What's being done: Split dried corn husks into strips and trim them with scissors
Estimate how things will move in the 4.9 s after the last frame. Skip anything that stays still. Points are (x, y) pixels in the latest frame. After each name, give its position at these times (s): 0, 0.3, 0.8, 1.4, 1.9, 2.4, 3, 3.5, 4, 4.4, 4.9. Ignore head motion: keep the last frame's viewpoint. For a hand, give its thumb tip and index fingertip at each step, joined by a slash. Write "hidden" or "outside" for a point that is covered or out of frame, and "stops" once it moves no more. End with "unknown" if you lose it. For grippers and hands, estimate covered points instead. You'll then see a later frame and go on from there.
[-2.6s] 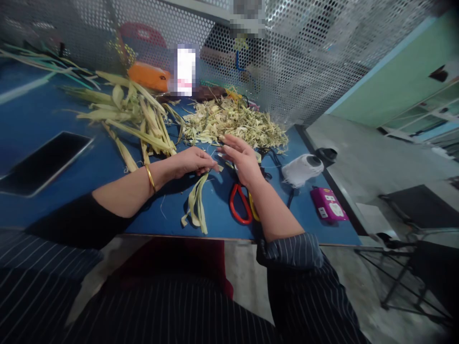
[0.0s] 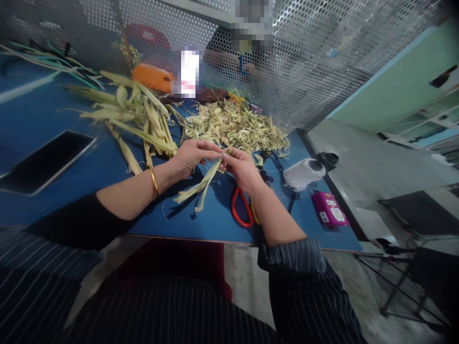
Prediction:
small bundle of corn husk strips: (207, 179) (205, 175) (201, 173) (202, 169) (203, 176) (201, 177) (203, 172) stops

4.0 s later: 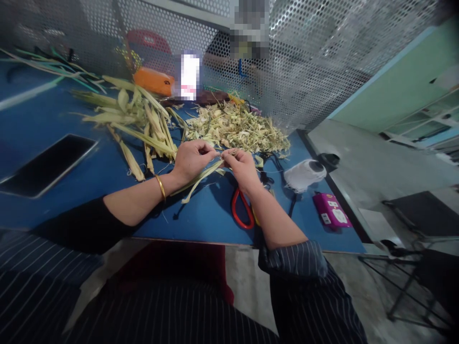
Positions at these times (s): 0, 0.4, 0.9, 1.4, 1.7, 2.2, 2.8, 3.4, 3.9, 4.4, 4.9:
small bundle of corn husk strips: (205, 174) (205, 176) (205, 176) (203, 166) (203, 166) (209, 179) (210, 185) (206, 182) (194, 173) (184, 168) (181, 162)
left hand: (217, 153)/(215, 157) (217, 152)/(215, 155) (217, 153)/(215, 156) (210, 156)/(206, 161) (208, 154)/(206, 160) (214, 153)/(211, 157) (216, 154)/(212, 159) (229, 163)/(224, 167) (220, 152)/(214, 153) (212, 138)/(198, 145) (207, 132)/(192, 142)
right hand: (222, 154)/(222, 157) (219, 156)/(218, 156) (222, 155)/(221, 158) (235, 149)/(233, 153) (233, 154)/(232, 157) (234, 149)/(235, 152) (224, 153)/(226, 159) (225, 150)/(225, 154) (227, 149)/(225, 153) (218, 160)/(218, 165) (251, 208)/(255, 198)

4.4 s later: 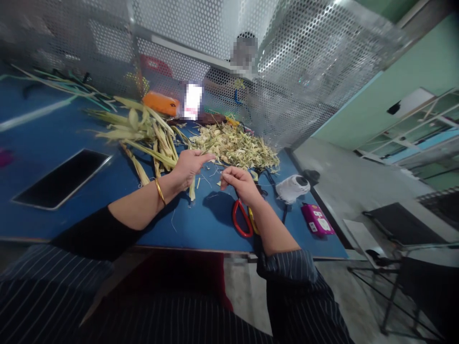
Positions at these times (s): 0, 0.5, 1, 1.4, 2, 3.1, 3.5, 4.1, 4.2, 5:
small bundle of corn husk strips: (192, 182) (190, 177) (191, 172) (198, 154) (201, 154) (196, 184) (193, 181) (202, 182) (201, 189) (224, 142)
red and yellow scissors: (243, 213) (243, 209) (260, 204) (237, 200) (230, 196) (234, 201) stops
left hand: (217, 157)/(205, 162) (213, 152)/(200, 160) (213, 152)/(202, 161) (212, 152)/(207, 161) (211, 153)/(208, 164) (217, 155)/(211, 159) (210, 147)/(208, 155) (211, 151)/(213, 152) (211, 154)/(214, 157) (222, 166)/(225, 173)
right hand: (222, 175)/(222, 179) (250, 218)/(252, 210) (257, 212)/(249, 194) (265, 185)/(221, 194) (248, 176)/(215, 187) (226, 183)/(230, 179) (219, 150)/(219, 156) (211, 172)/(198, 167) (208, 174)/(198, 171) (225, 154)/(226, 155)

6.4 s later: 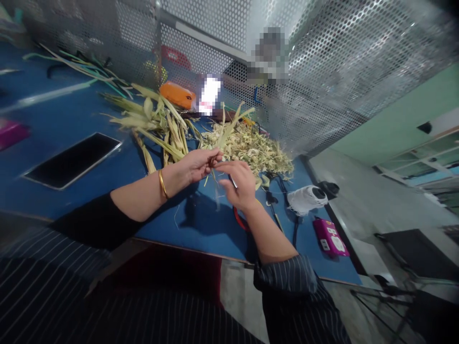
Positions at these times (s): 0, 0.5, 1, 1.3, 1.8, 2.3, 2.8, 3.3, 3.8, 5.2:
small bundle of corn husk strips: (224, 137) (238, 165) (234, 167) (239, 157) (223, 170) (232, 168) (230, 177) (220, 163) (220, 157) (215, 174)
left hand: (220, 150)/(222, 158) (239, 171)/(237, 179) (240, 174)/(240, 183) (237, 167)/(240, 175) (222, 151)/(226, 156) (236, 169)/(238, 176) (230, 161)/(232, 165) (224, 152)/(227, 156) (222, 149)/(225, 151) (226, 168)/(230, 170)
right hand: (220, 177)/(216, 173) (239, 158)/(240, 161) (244, 154)/(239, 156) (248, 153)/(248, 157) (228, 172)/(225, 175) (241, 160)/(237, 162) (232, 166)/(230, 179) (232, 171)/(232, 180) (229, 171)/(229, 180) (231, 179)/(226, 180)

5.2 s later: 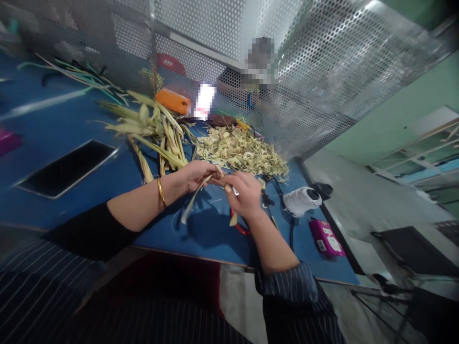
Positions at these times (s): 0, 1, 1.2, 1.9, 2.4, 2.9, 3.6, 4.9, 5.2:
small bundle of corn husk strips: (212, 179) (230, 173) (230, 166) (223, 168) (224, 169) (224, 171) (226, 168) (230, 170) (229, 174)
left hand: (222, 172)/(226, 174) (231, 170)/(232, 174) (231, 169)/(230, 175) (218, 157)/(222, 160) (220, 160)/(223, 164) (221, 161)/(223, 164) (223, 165)/(226, 168) (228, 167)/(230, 173) (227, 167)/(229, 171)
right hand: (226, 182)/(221, 184) (240, 167)/(238, 174) (234, 167)/(236, 180) (245, 180)/(239, 184) (242, 183)/(237, 186) (241, 181)/(238, 185) (231, 178)/(228, 177) (238, 173)/(235, 161) (232, 178)/(231, 163)

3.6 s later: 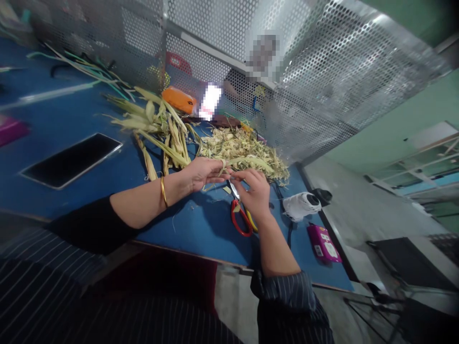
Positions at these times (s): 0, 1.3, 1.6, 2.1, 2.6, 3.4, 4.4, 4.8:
small bundle of corn husk strips: (229, 168) (233, 171) (232, 174) (236, 174) (239, 175) (231, 179) (237, 176) (238, 176)
left hand: (227, 165)/(229, 169) (232, 168)/(233, 174) (230, 167)/(232, 171) (230, 172)/(232, 177) (236, 179)/(235, 185) (238, 185)/(234, 189) stops
right hand: (233, 179)/(231, 177) (241, 175)/(238, 162) (235, 179)/(234, 164) (239, 179)/(235, 177) (241, 175)/(240, 180) (232, 180)/(229, 174) (240, 172)/(241, 170) (237, 173)/(240, 182)

